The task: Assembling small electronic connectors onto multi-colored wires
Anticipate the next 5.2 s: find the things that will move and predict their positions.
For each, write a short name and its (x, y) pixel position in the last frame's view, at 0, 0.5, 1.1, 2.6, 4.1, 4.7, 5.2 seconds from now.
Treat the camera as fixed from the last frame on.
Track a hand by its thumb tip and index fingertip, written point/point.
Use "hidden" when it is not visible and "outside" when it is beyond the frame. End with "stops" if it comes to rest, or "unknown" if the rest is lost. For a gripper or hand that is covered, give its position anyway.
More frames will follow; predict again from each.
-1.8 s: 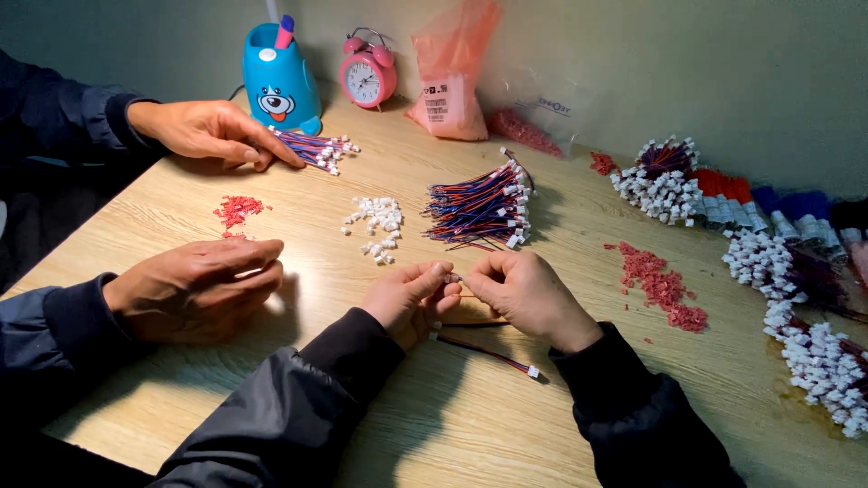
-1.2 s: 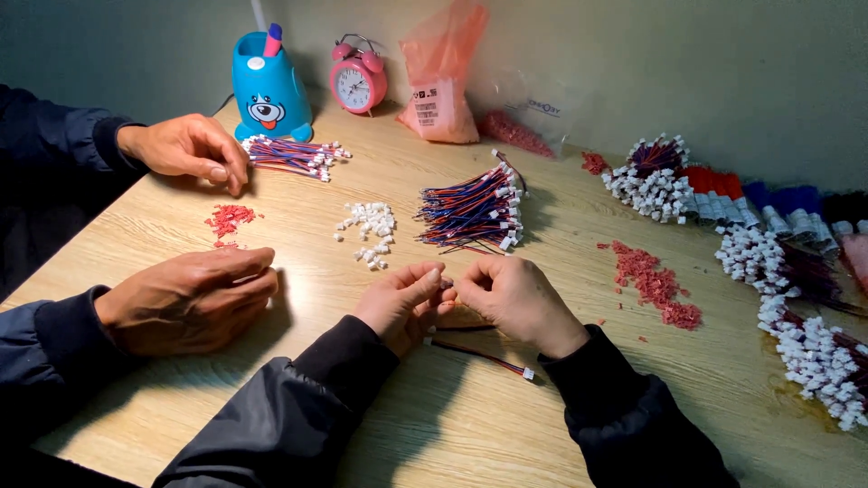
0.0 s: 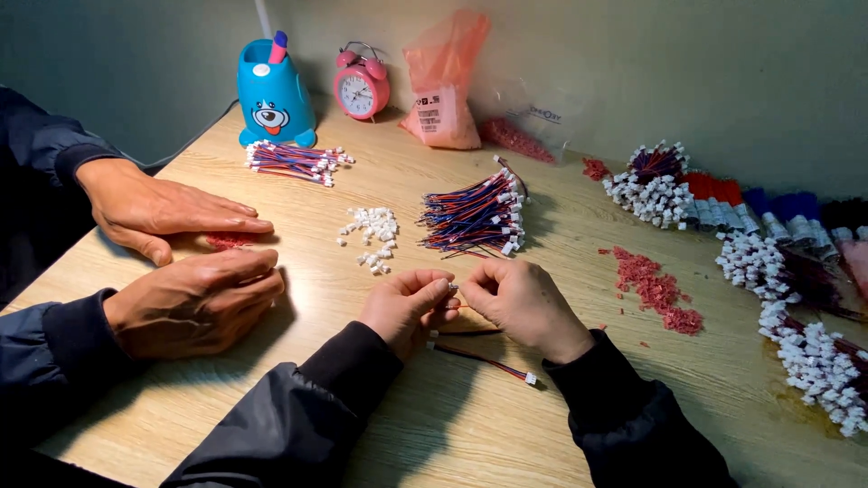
red and blue wire with white connectors: (483, 358) (483, 358) (483, 358) (483, 358) (494, 363) (322, 361) (288, 335)
red and blue wire with white connectors: (467, 332) (465, 331) (462, 333) (460, 331) (493, 331) (318, 355) (286, 328)
red and blue wire with white connectors: hidden hidden hidden (497, 248) (496, 257) (486, 282) (479, 290)
left hand: (451, 281)/(451, 278) (448, 283)/(449, 276) (444, 283)/(446, 278) (444, 296)/(451, 296) (468, 367)/(470, 333) (356, 305)/(364, 282) (471, 287)/(468, 282)
right hand: (465, 289)/(469, 294) (465, 282)/(470, 294) (463, 285)/(468, 293) (471, 288)/(481, 295) (524, 251)/(519, 255) (494, 280)/(489, 285) (487, 290)/(484, 292)

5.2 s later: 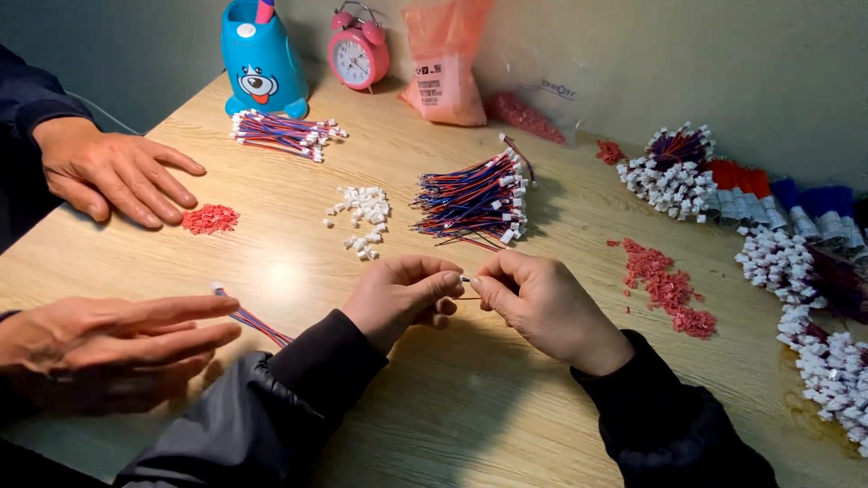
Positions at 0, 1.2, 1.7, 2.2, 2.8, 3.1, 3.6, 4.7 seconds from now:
red and blue wire with white connectors: (471, 283) (460, 279) (462, 278) (462, 279) (464, 280) (463, 281) (462, 280) (422, 334)
left hand: (462, 280)/(460, 273) (447, 270)/(456, 267) (447, 273)/(455, 269) (448, 274)/(455, 272) (450, 274)/(456, 271) (449, 274)/(455, 271) (447, 273)/(454, 271) (370, 315)/(375, 309)
right hand: (479, 285)/(475, 287) (456, 286)/(460, 284) (470, 280)/(476, 284) (469, 281)/(472, 288) (471, 285)/(473, 289) (472, 281)/(474, 288) (469, 280)/(472, 285) (505, 266)/(508, 249)

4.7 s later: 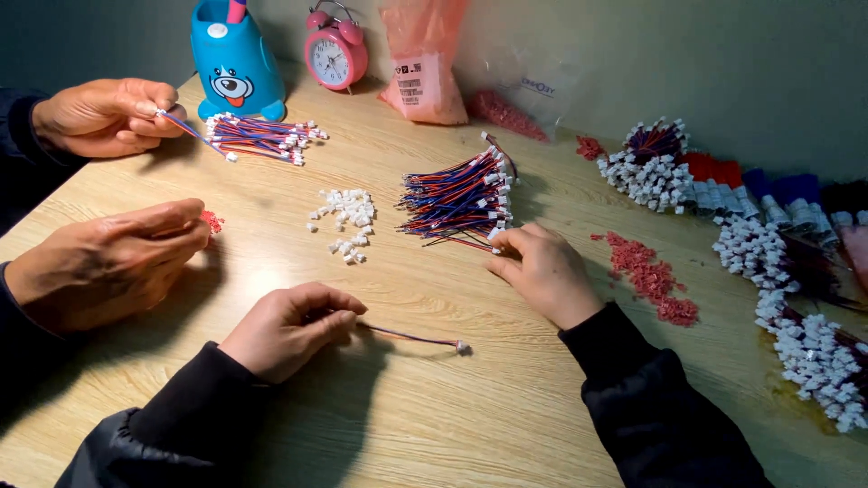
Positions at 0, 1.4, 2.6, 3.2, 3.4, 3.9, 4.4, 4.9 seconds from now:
red and blue wire with white connectors: (411, 336) (396, 350) stops
red and blue wire with one white connector: (468, 243) (491, 263) (431, 261) (429, 262) (429, 263) (430, 269) (431, 278) (432, 285)
left hand: (356, 320)/(362, 313) (493, 271)/(496, 250) (416, 261)/(417, 250) (420, 257)/(423, 258) (422, 261)/(423, 259) (417, 261)/(421, 260) (403, 261)/(402, 247) (335, 250)/(335, 250)
right hand: (491, 264)/(493, 247) (493, 263)/(487, 266) (455, 260)/(455, 273) (444, 259)/(446, 273) (440, 260)/(443, 271) (434, 259)/(435, 260) (436, 270)/(437, 275) (438, 278)/(441, 284)

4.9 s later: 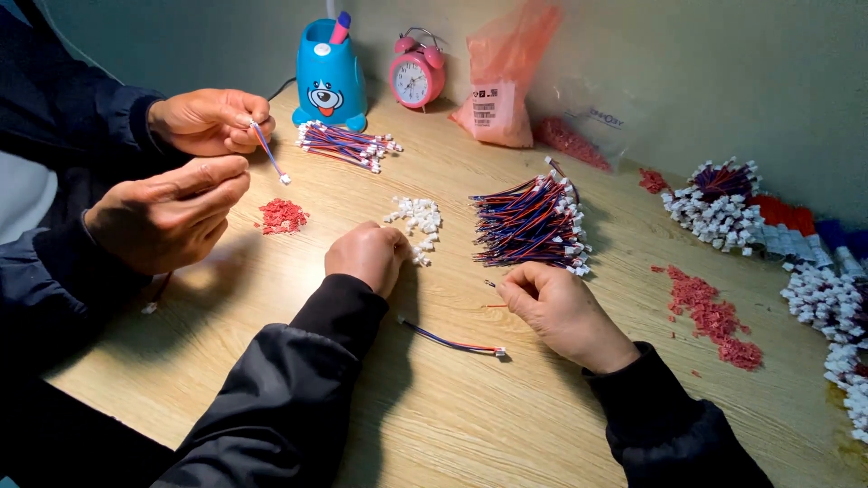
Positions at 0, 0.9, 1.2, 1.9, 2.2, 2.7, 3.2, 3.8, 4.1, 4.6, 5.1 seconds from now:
left hand: (403, 252)/(402, 252) (490, 279)/(491, 271) (485, 281)/(488, 269) (497, 286)/(492, 286) (495, 285)/(492, 285) (488, 281)/(486, 286) (479, 277)/(485, 271) (485, 282)/(488, 277) (488, 289)/(491, 281) (489, 290)/(486, 263) (488, 285)/(485, 258)

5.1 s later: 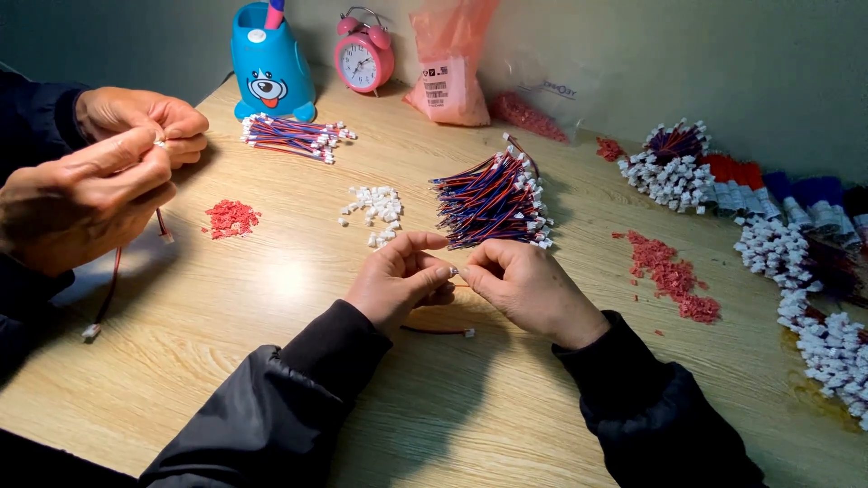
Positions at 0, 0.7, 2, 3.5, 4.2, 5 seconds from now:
left hand: (450, 269)/(446, 243) (441, 256)/(440, 249) (454, 267)/(455, 271) (453, 270)/(451, 271) (445, 267)/(448, 259) (446, 268)/(453, 263)

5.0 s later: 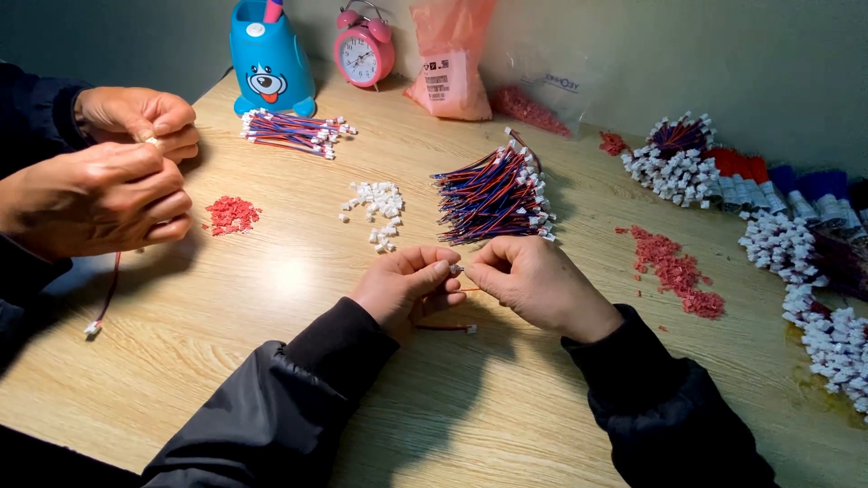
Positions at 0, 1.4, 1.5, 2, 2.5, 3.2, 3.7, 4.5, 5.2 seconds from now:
right hand: (470, 269)/(474, 274) (472, 277)/(475, 278) (470, 277)/(475, 280) (470, 267)/(470, 272) (469, 273)/(467, 279) (468, 270)/(469, 275) (468, 269)/(469, 270) (464, 261)/(464, 266) (459, 252)/(461, 260)

